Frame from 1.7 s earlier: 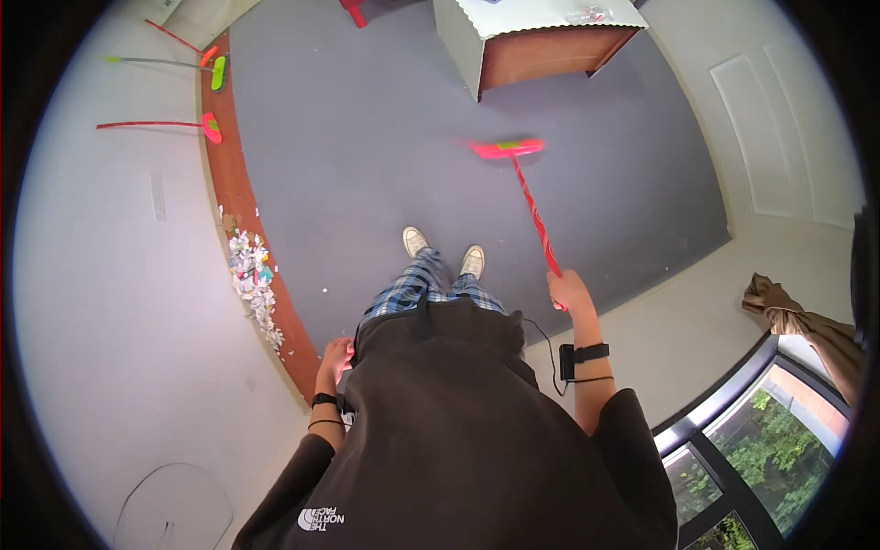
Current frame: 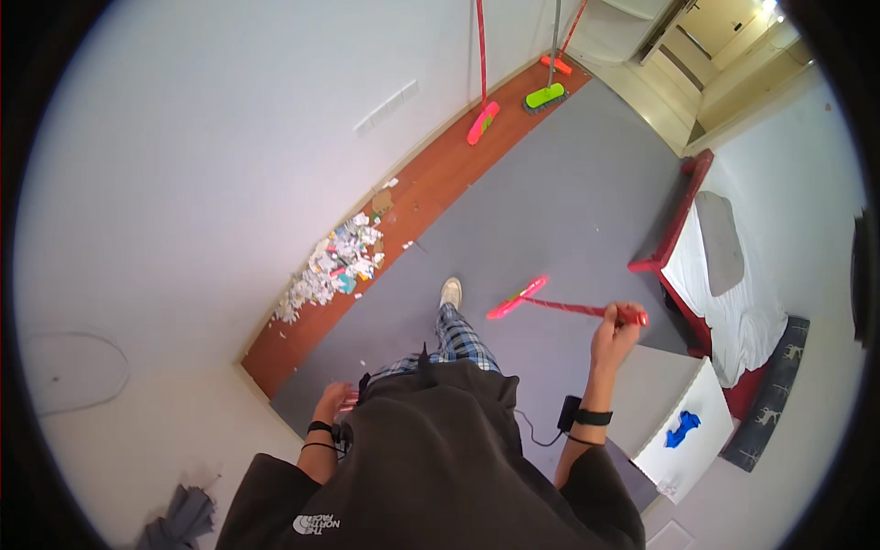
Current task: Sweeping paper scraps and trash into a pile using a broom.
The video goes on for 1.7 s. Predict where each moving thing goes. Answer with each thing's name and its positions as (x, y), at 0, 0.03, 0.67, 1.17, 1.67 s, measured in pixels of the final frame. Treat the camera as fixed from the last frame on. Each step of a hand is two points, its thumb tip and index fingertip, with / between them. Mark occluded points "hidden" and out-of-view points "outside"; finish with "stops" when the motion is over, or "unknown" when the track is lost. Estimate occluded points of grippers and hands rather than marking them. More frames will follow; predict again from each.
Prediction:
pink broom with red handle: (561, 307) (557, 289) (462, 90) (440, 63) (434, 63)
left hand: (347, 385)/(351, 387) (344, 372)/(349, 375) (347, 274)/(350, 272) (326, 150)/(331, 158) (351, 193)/(360, 192)
right hand: (614, 311)/(615, 311) (610, 285)/(612, 286) (464, 45)/(472, 42) (417, 31)/(424, 31) (489, 81)/(498, 86)

